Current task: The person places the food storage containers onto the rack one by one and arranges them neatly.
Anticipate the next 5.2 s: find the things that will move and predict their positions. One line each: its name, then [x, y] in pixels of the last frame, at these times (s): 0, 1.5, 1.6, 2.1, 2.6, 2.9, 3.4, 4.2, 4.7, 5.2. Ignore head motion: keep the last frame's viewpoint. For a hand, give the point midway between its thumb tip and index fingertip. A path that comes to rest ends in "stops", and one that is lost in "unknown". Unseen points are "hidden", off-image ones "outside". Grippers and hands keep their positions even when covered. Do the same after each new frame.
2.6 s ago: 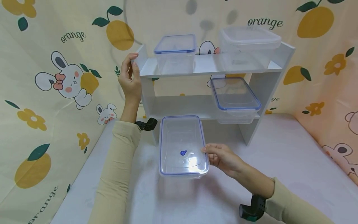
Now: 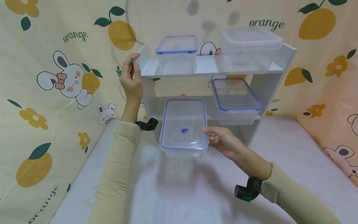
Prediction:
clear container with blue-rimmed lid and blue valve: [184, 128] [181, 119] [181, 119] [180, 116] [180, 112] [180, 109] stops
right hand: [205, 130] [202, 121] [202, 120] [201, 116] [201, 112] [201, 109] [203, 111] [204, 125] [200, 129] [197, 129]

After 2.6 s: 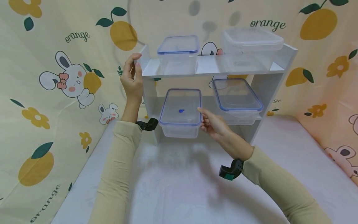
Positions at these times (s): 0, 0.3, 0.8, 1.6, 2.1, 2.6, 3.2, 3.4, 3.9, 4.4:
right hand: [202, 112] [202, 109] [204, 111] [205, 125] [202, 129] [198, 129] [192, 127] [192, 127] [190, 125] unknown

